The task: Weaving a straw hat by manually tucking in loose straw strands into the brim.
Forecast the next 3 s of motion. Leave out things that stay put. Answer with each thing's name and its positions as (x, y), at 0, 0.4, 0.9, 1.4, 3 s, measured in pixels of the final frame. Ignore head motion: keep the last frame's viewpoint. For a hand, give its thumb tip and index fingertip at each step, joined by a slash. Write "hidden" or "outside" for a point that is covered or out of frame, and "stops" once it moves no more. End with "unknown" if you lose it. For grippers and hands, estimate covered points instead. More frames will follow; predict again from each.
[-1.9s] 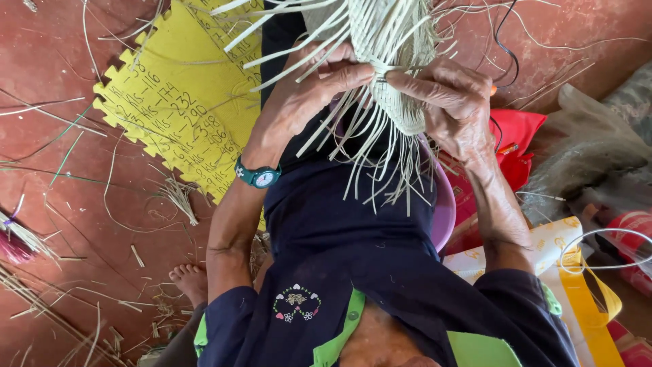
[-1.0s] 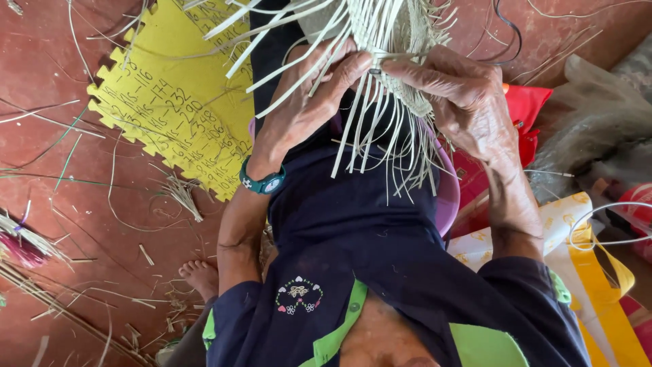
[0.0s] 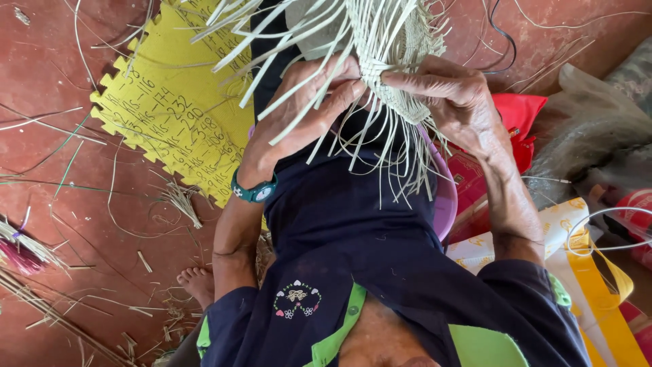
orange-handled metal weaving tool: (437, 80) (440, 78) (453, 77) hidden hidden
left hand: (363, 83)/(353, 98) (364, 81)/(343, 97) (360, 81)/(345, 93) (367, 87)/(364, 89) (349, 106)/(356, 96)
right hand: (424, 83)/(386, 76) (431, 80)/(382, 74) (430, 71)/(381, 72) (422, 87)/(397, 76) (427, 90)/(394, 79)

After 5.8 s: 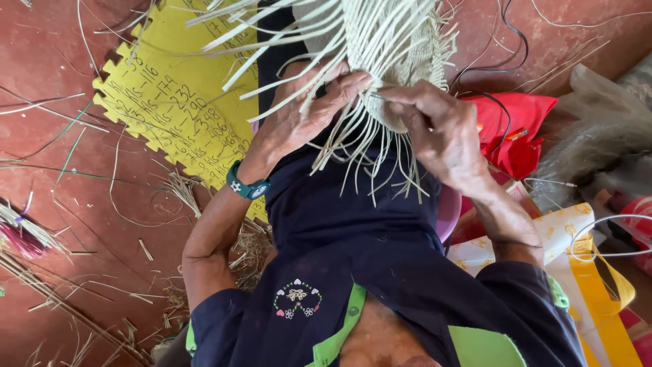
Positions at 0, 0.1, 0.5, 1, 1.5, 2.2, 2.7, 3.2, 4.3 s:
woven straw hat: (385, 46) (384, 45) (382, 39) (380, 40) (382, 38) (370, 41) (369, 40) (364, 44) (366, 50)
orange-handled metal weaving tool: (413, 106) (417, 103) (410, 99) (413, 101) (415, 100) (407, 104) (405, 103) (397, 103) hidden
left hand: (315, 97)/(352, 64) (320, 77)/(370, 78) (337, 90)/(339, 61) (350, 105)/(357, 88) (334, 144)/(342, 140) (349, 97)/(343, 78) (344, 100)/(341, 80) (328, 102)/(330, 85) (348, 106)/(332, 99)
right hand: (414, 101)/(391, 94) (400, 102)/(390, 97) (402, 89)/(385, 84) (389, 90)/(385, 87) (396, 90)/(388, 86) (392, 90)/(382, 91) (394, 92)/(381, 90) (375, 95)/(366, 92) (394, 112)/(361, 98)

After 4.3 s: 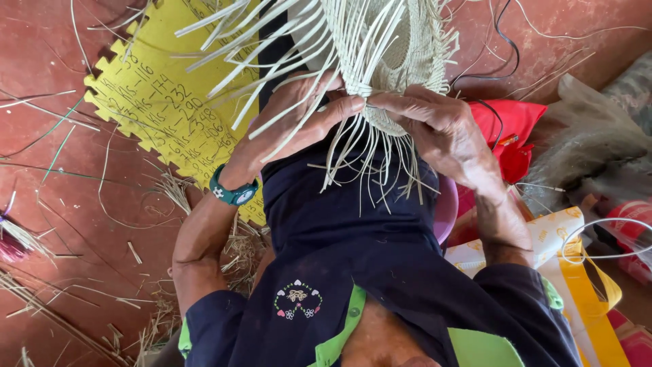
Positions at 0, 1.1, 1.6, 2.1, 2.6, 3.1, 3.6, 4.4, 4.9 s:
woven straw hat: (379, 51) (373, 53) (360, 55) (364, 54) (366, 54) (368, 44) (369, 44) (373, 38) (378, 41)
orange-handled metal weaving tool: hidden hidden hidden hidden (397, 108) (443, 106) (428, 80) (441, 87) (437, 91)
left hand: (361, 106)/(342, 99) (330, 84)/(311, 90) (295, 114)/(296, 80) (300, 77)/(322, 74) (309, 100)/(325, 78) (333, 101)/(335, 83) (342, 92)/(349, 81) (315, 77)/(350, 74) (341, 97)/(359, 89)
right hand: (404, 113)/(372, 98) (441, 112)/(424, 97) (461, 143)/(466, 147) (397, 98)/(348, 85) (404, 101)/(348, 86) (391, 82)/(359, 77) (405, 79)/(371, 80) (437, 83)/(378, 81) (440, 98)/(386, 85)

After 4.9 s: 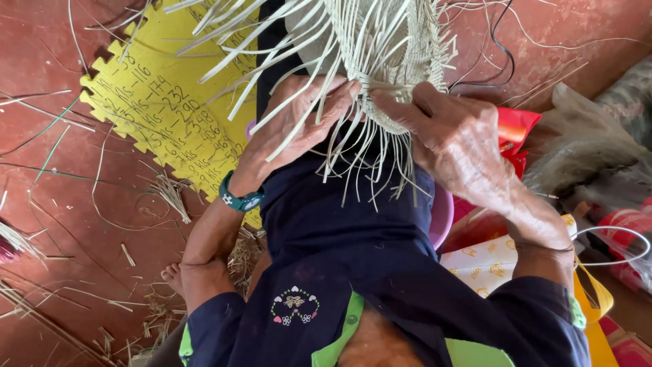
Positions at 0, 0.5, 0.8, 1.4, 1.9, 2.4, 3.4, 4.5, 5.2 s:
woven straw hat: (375, 49) (371, 51) (368, 51) (364, 51) (363, 44) (360, 42) (344, 50) (363, 56) (363, 54)
orange-handled metal weaving tool: (433, 100) (433, 95) (433, 91) (419, 92) (399, 93) (392, 92) (383, 98) (410, 109) (411, 107)
left hand: (338, 104)/(356, 95) (345, 101)/(330, 113) (343, 110)/(334, 114) (338, 105)/(338, 107) (326, 108)/(328, 85) (332, 173)/(336, 165) (314, 107)/(317, 96) (352, 103)/(347, 106) (340, 116)/(335, 103)
right hand: (435, 107)/(383, 93) (418, 86)/(366, 84) (424, 78)/(362, 88) (389, 83)/(366, 93) (364, 85)/(362, 88) (377, 82)/(364, 87) (375, 92)/(359, 92) (404, 104)/(364, 95) (400, 98)/(368, 89)

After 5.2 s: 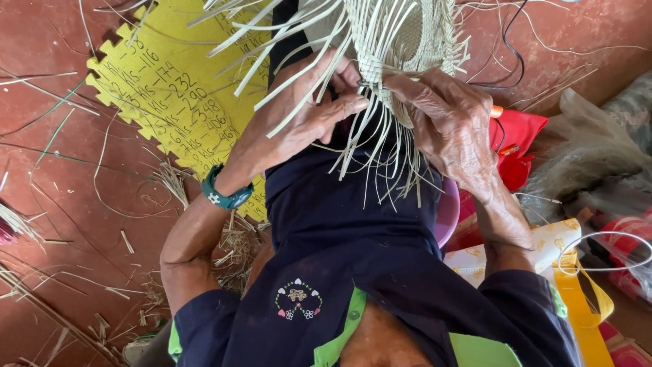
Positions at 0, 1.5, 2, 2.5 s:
orange-handled metal weaving tool: (433, 98) (439, 105) (448, 106) (434, 109)
left hand: (365, 102)/(358, 90) (351, 100)/(360, 92) (333, 97)/(350, 69) (357, 101)/(355, 96)

